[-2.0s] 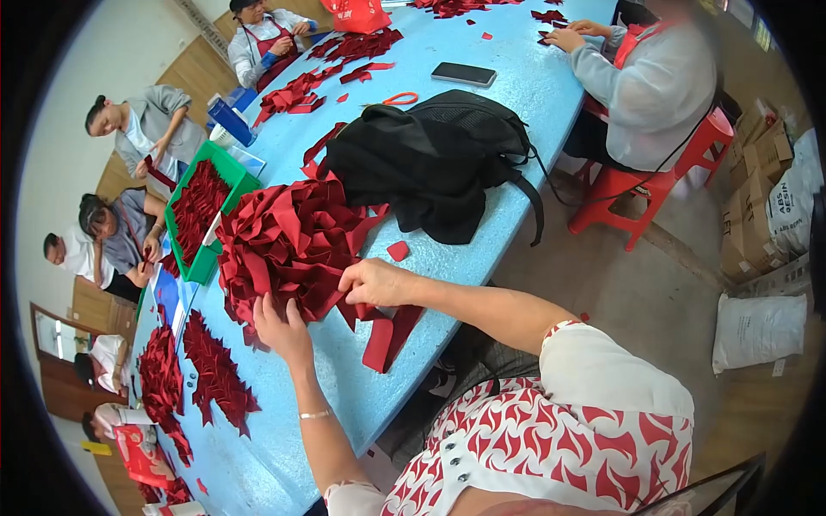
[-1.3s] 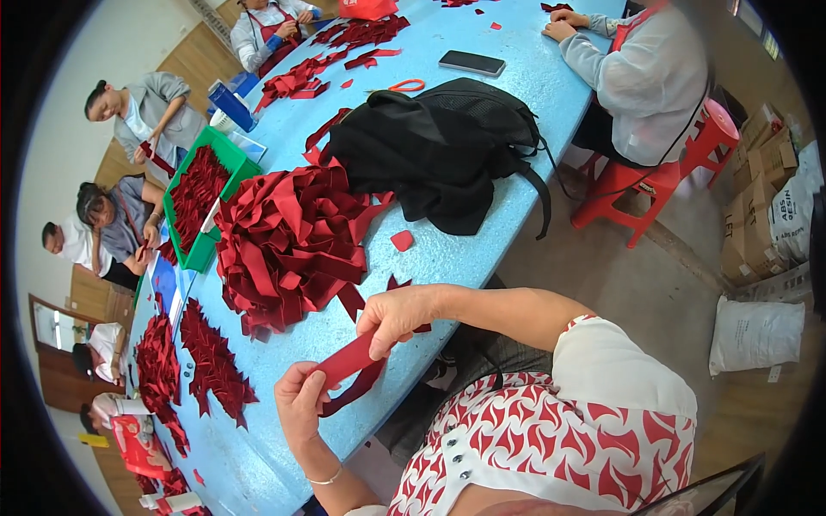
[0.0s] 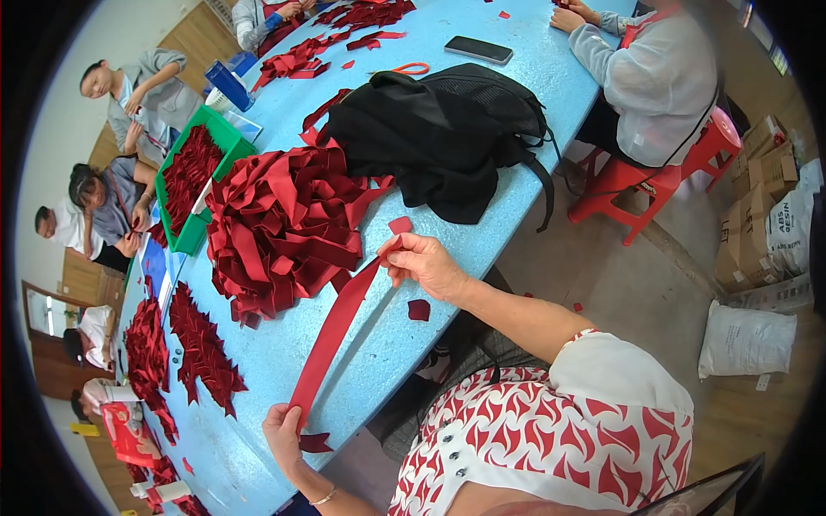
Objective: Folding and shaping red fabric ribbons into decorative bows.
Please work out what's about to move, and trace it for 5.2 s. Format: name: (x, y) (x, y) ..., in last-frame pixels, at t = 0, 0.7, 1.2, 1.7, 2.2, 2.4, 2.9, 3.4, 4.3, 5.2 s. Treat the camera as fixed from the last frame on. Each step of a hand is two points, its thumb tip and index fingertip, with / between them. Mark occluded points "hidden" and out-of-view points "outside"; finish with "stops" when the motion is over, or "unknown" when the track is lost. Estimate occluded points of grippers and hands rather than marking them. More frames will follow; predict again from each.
long red velvet ribbon: (329, 338) (324, 332) (326, 353) (331, 343) (326, 340) (340, 338) (344, 332) (347, 336) (335, 335) (324, 347)
left hand: (296, 408)/(295, 410) (282, 400)/(283, 403) (286, 402)/(285, 402) (297, 390)/(291, 392) (290, 388)/(287, 390) (292, 401)/(291, 402) (291, 401)/(290, 402) (291, 399)/(291, 403) (278, 416)/(280, 425) (230, 460)/(226, 452)
right hand: (391, 251)/(381, 254) (385, 262)/(380, 260) (399, 253)/(388, 244) (410, 232)/(400, 218) (403, 231)/(397, 224) (396, 248)/(394, 246) (394, 253)/(389, 254) (395, 249)/(390, 254) (407, 231)/(400, 227) (396, 266)/(388, 269)

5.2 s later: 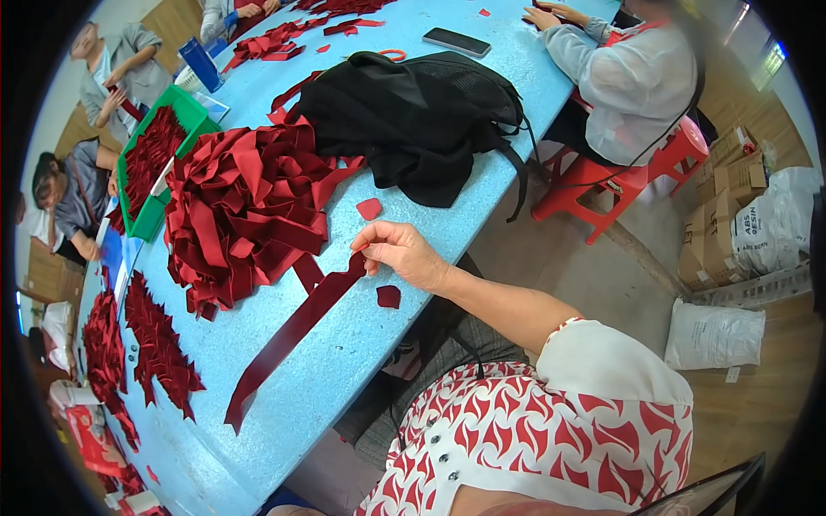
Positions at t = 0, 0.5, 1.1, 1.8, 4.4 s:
left hand: (191, 469)/(186, 459) (178, 434)/(176, 421) (174, 426)/(175, 412) unknown
right hand: (365, 249)/(356, 253) (363, 249)/(353, 252) (358, 259)/(348, 261) (388, 229)/(373, 226) (386, 235)/(372, 233)

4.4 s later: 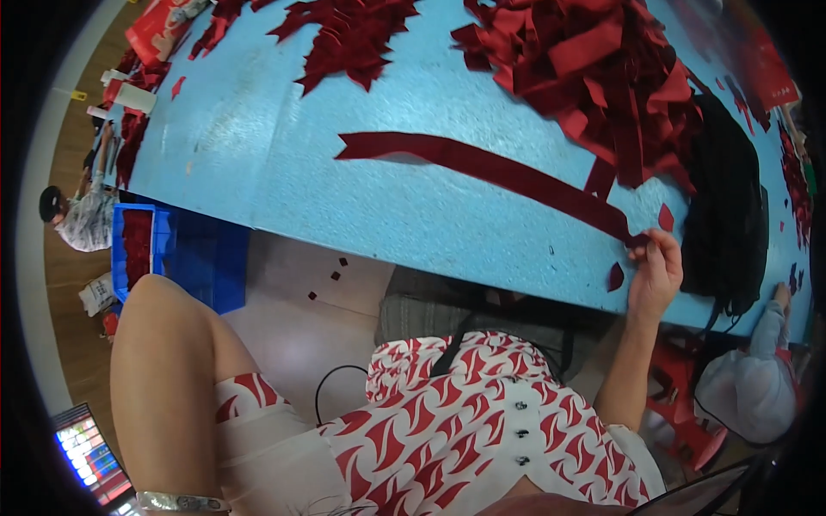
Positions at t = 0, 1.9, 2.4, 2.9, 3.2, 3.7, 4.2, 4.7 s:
long red velvet ribbon: (497, 169) (498, 163) (507, 168) (507, 168) (507, 168) (505, 175) (524, 231) (467, 187)

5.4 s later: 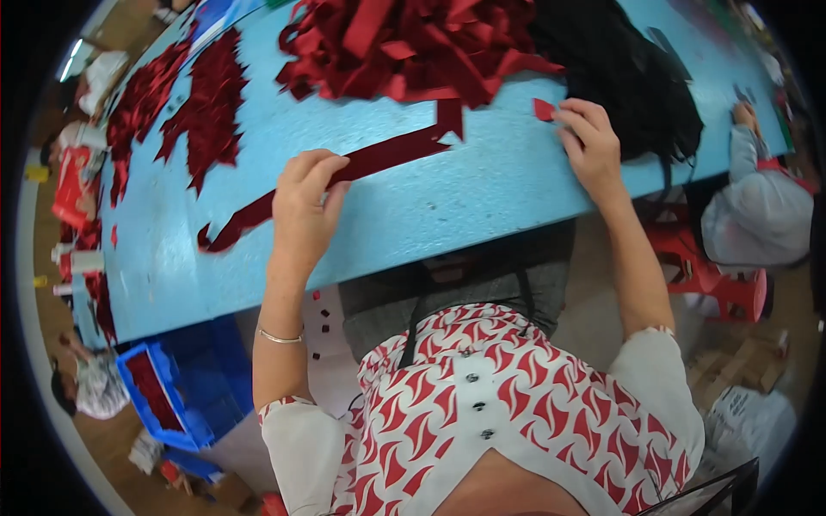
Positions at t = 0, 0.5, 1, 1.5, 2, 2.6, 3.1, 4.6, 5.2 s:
long red velvet ribbon: (333, 172) (317, 190) (413, 216) (394, 244) (371, 240) (439, 183) (463, 228) (518, 282) (429, 243)
small bright red fabric scrap: (543, 110) (529, 92) (522, 91) stops
left hand: (342, 186)/(335, 163) (381, 167)/(384, 154) (418, 209)/(417, 199) (424, 183)/(426, 182) (470, 207)/(460, 193) (333, 233)/(330, 236) (333, 288)/(339, 294) (478, 293)/(475, 269) (430, 220)/(440, 198)
right hand: (562, 139)/(558, 129) (535, 130)/(532, 119) (456, 185)/(453, 188) (591, 188)/(582, 187) (521, 155)/(519, 146) (625, 137)/(627, 132) (677, 136)/(675, 127) (584, 202)/(579, 192) (498, 173)/(472, 154)

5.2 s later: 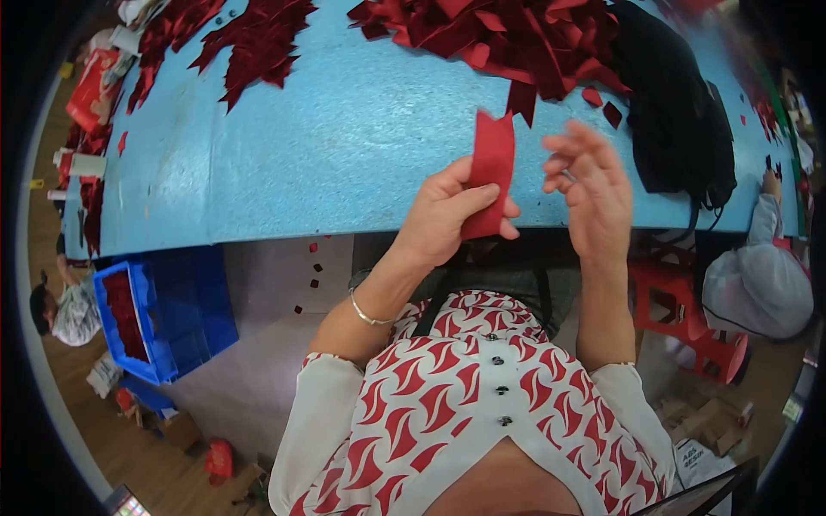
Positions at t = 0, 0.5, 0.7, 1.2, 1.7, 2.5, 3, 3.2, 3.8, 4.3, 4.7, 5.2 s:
long red velvet ribbon: (485, 213) (492, 212) (484, 200) (492, 200) (483, 197) (483, 181) (478, 178) (480, 178) (483, 181) (478, 182) (487, 187) (494, 185)
left hand: (493, 189)/(508, 171) (498, 193)/(510, 174) (491, 181)/(500, 154) (494, 175)/(505, 167) (471, 134)/(484, 125) (461, 146)/(483, 134) (466, 140)/(482, 130) (472, 138)/(486, 131) (476, 139)/(489, 130) (475, 139)/(489, 128) (478, 145)/(490, 138) (481, 149)/(492, 142)
right hand: (584, 162)/(557, 138) (517, 156)/(504, 139) (544, 159)/(526, 145) (516, 136)/(508, 126) (517, 173)/(503, 168) (509, 128)/(486, 127) (498, 143)/(491, 136) (498, 143)/(493, 139) (500, 150)/(495, 141) (499, 151)/(495, 142) (501, 155)/(502, 156) (502, 151)/(503, 155)

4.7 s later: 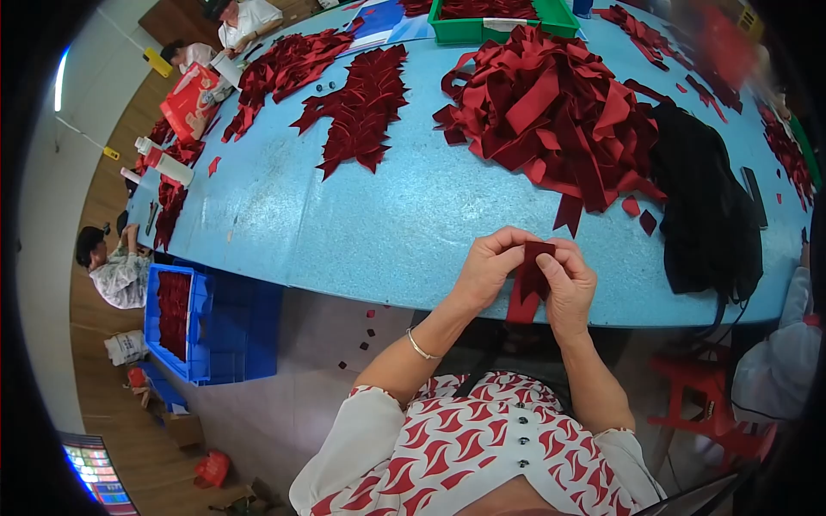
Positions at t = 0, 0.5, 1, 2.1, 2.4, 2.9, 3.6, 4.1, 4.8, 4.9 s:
long red velvet ribbon: (529, 284) (535, 283) (534, 283) (532, 282) (533, 281) (526, 277) (536, 274) (524, 270) stops
left hand: (526, 248)/(536, 242) (528, 251)/(538, 246) (526, 251)/(537, 244) (524, 248)/(534, 243) (522, 237)/(534, 234) (522, 234)/(530, 229) (530, 242)/(538, 234) (523, 239)/(529, 232) (524, 231)/(533, 218) (522, 229)/(531, 214)
right hand: (542, 258)/(544, 258) (545, 254)/(545, 258) (543, 254)/(547, 258) (544, 257)/(545, 258) (543, 254)/(543, 253) (571, 245)/(562, 235) (551, 239)/(550, 237) (561, 246)/(560, 242) (524, 281)/(519, 288) (527, 287)/(526, 290)

